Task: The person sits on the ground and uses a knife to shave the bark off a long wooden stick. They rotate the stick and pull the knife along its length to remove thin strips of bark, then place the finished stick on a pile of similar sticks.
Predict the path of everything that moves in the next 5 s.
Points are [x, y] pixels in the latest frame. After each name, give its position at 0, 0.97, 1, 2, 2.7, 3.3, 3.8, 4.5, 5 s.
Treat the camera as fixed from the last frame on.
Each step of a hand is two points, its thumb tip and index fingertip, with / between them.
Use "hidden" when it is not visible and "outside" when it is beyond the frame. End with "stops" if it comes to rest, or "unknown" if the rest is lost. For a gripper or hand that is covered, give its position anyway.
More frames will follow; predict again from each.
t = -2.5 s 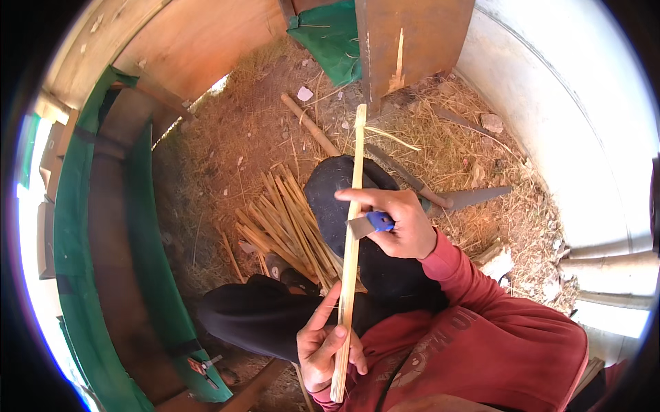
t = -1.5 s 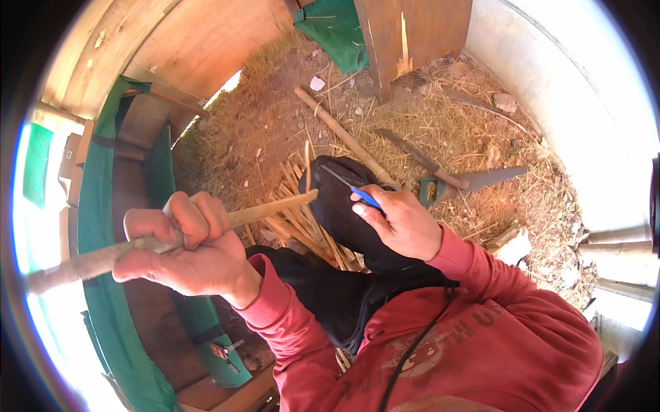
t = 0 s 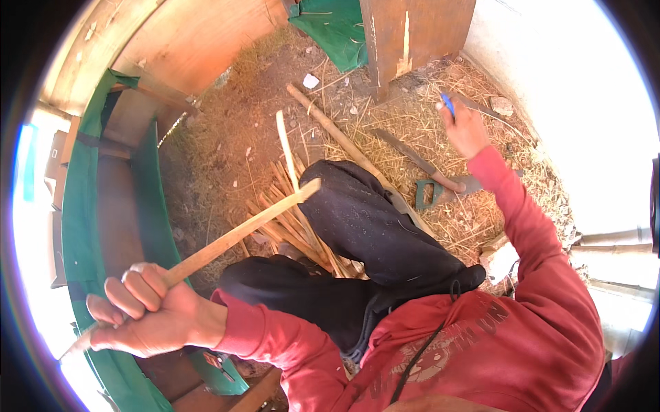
long pale wooden stick: [206, 254] [203, 293] [223, 286] [261, 279] [356, 209] [314, 223] [306, 251] [365, 205] [361, 211]
blue-handled knife: [448, 102] [464, 117] [454, 125] [392, 159] [388, 150] [350, 241] [326, 211] [381, 174] [398, 69]
left hand: [94, 339]/[123, 317] [148, 397]/[163, 378] [155, 403]/[169, 374] [198, 383]/[222, 345] [305, 288]/[298, 250] [333, 281]/[360, 298] [324, 291]/[350, 309] [362, 237]/[385, 266] [361, 257]/[383, 285]
right hand: [443, 109]/[446, 117] [453, 121]/[459, 122] [454, 124]/[459, 124] [390, 159]/[385, 182] [361, 183]/[361, 179] [354, 256]/[365, 233] [329, 221]/[347, 189] [389, 189]/[399, 171] [398, 88]/[416, 94]

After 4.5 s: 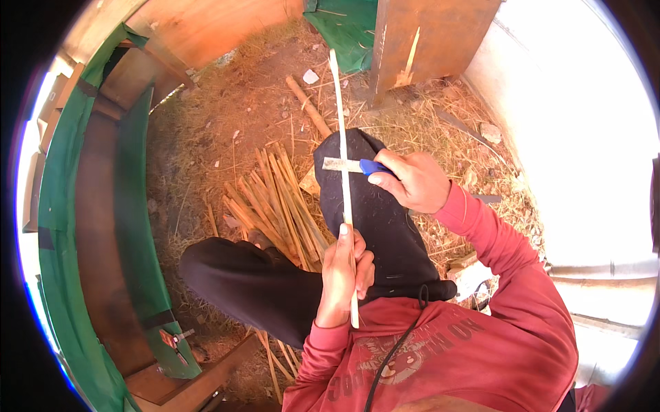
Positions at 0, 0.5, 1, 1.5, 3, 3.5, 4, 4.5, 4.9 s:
long pale wooden stick: [346, 194] [343, 199] [332, 198] [333, 196] [276, 213] [310, 201] [319, 198] [318, 192] [296, 202]
blue-handled knife: [366, 167] [399, 75] [344, 181] [352, 192] [329, 188] [378, 85] [383, 64] [340, 160] [396, 71]
left hand: [340, 225]/[358, 257] [336, 244]/[355, 276] [323, 238]/[342, 269] [326, 247]/[345, 279] [279, 259]/[308, 280] [309, 255]/[334, 280] [317, 272]/[340, 301] [321, 258]/[344, 284] [306, 262]/[330, 284]
right hand: [372, 182]/[383, 167] [395, 92]/[411, 101] [353, 189]/[366, 164] [362, 204]/[377, 183] [339, 204]/[346, 183] [370, 106]/[392, 100] [381, 79]/[400, 84] [346, 172]/[358, 143] [391, 88]/[406, 91]

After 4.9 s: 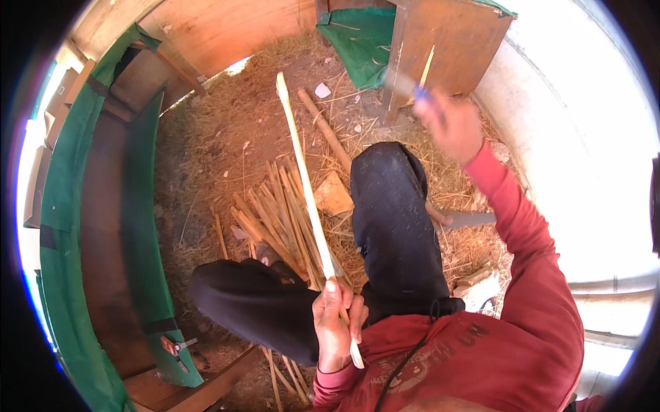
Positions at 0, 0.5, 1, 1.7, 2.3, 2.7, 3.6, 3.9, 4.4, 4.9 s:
long pale wooden stick: [315, 221] [369, 217] [338, 218] [335, 225] [320, 210] [341, 213] [345, 204] [310, 226] [341, 215] [347, 192]
blue-handled knife: [418, 93] [385, 100] [348, 195] [370, 165] [341, 197] [355, 182] [356, 174] [472, 72] [356, 183] [351, 152]
left hand: [323, 282]/[346, 304] [365, 299]/[378, 326] [336, 282]/[358, 309] [325, 291]/[338, 314] [313, 282]/[336, 311] [326, 301]/[348, 326] [344, 297]/[363, 320] [317, 312]/[336, 332] [337, 289]/[356, 315] [366, 254]/[380, 278]
right hand: [412, 110]/[426, 113] [381, 123]/[405, 121] [354, 208]/[369, 175] [368, 173]/[389, 150] [351, 214]/[370, 187] [363, 192]/[391, 160] [355, 184]/[383, 161] [465, 84]/[469, 89] [362, 201]/[379, 179] [352, 162]/[373, 152]

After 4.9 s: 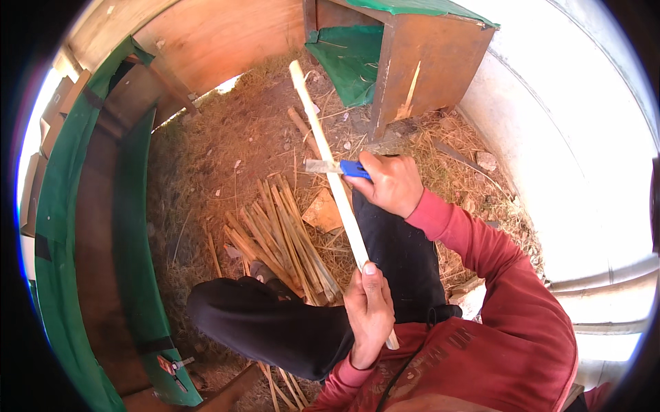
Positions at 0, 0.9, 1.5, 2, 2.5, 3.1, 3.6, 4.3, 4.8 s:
long pale wooden stick: [343, 206] [348, 213] [329, 202] [333, 208] [347, 221] [295, 233] [332, 232] [345, 222] [330, 150]
blue-handled knife: [345, 168] [363, 214] [355, 233] [359, 178] [352, 176] [354, 222] [377, 139] [352, 227] [326, 120]
left hand: [365, 265]/[379, 287] [347, 288]/[373, 304] [345, 286]/[363, 292] [344, 295]/[362, 306] [353, 292]/[366, 306] [309, 306]/[327, 319] [345, 328]/[354, 331] [364, 307]/[372, 310] [412, 408]/outside
right hand: [347, 178]/[366, 168] [350, 242]/[347, 236] [359, 251]/[360, 236] [362, 196]/[386, 177] [357, 187]/[371, 161] [366, 228]/[379, 203] [373, 158]/[393, 145] [349, 248]/[345, 252] [313, 135]/[328, 149]

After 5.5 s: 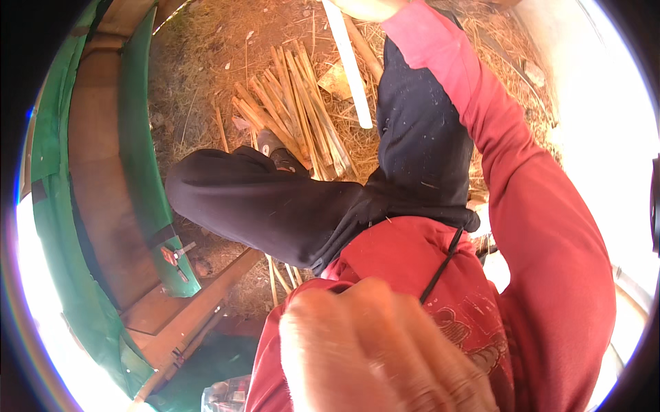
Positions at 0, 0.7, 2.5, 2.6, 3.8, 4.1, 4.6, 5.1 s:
long pale wooden stick: [337, 26] [341, 24] [315, 73] [316, 72] [284, 91] [303, 68] [294, 90] [293, 76]
blue-handled knife: outside outside outside [405, 9] outside [324, 89] outside outside
left hand: [393, 398]/[398, 383] outside/[361, 404] [325, 188]/[348, 225] [326, 185]/[350, 222] [293, 194]/[324, 221] [305, 165]/[339, 187] [302, 160]/[329, 179] [316, 143]/[336, 161]
right hand: outside outside outside/[436, 3] [405, 22]/[424, 22] outside [343, 100]/[350, 63] outside [374, 5]/outside

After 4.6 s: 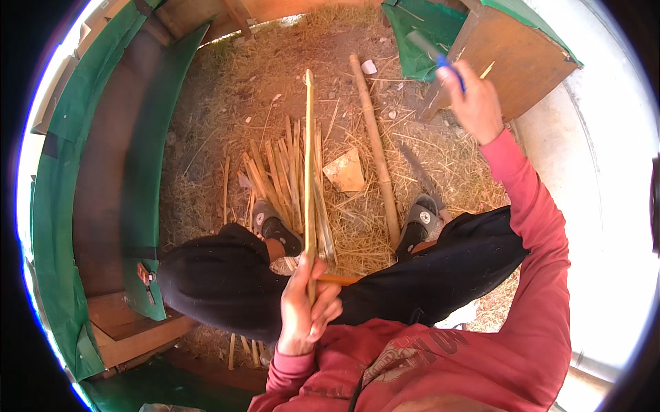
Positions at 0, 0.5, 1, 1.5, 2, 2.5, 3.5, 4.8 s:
long pale wooden stick: [310, 196] [313, 180] [333, 167] [334, 183] [345, 182] [341, 170] [332, 173] [325, 176]
blue-handled knife: [441, 61] [383, 122] [340, 200] [373, 144] [439, 63] [358, 186] [353, 184] [337, 185]
left hand: [303, 255]/[321, 277] [317, 244]/[329, 263] [317, 247]/[334, 269] [318, 251]/[334, 278] [318, 264]/[331, 291] [330, 246]/[343, 272] [321, 243]/[338, 266] [318, 259]/[333, 284]
right hand: [438, 76]/[443, 74] [395, 142]/[396, 123] [359, 213]/[362, 188] [380, 160]/[386, 139] [429, 85]/[437, 84] [368, 197]/[377, 178] [365, 195]/[378, 175] [344, 200]/[357, 173]

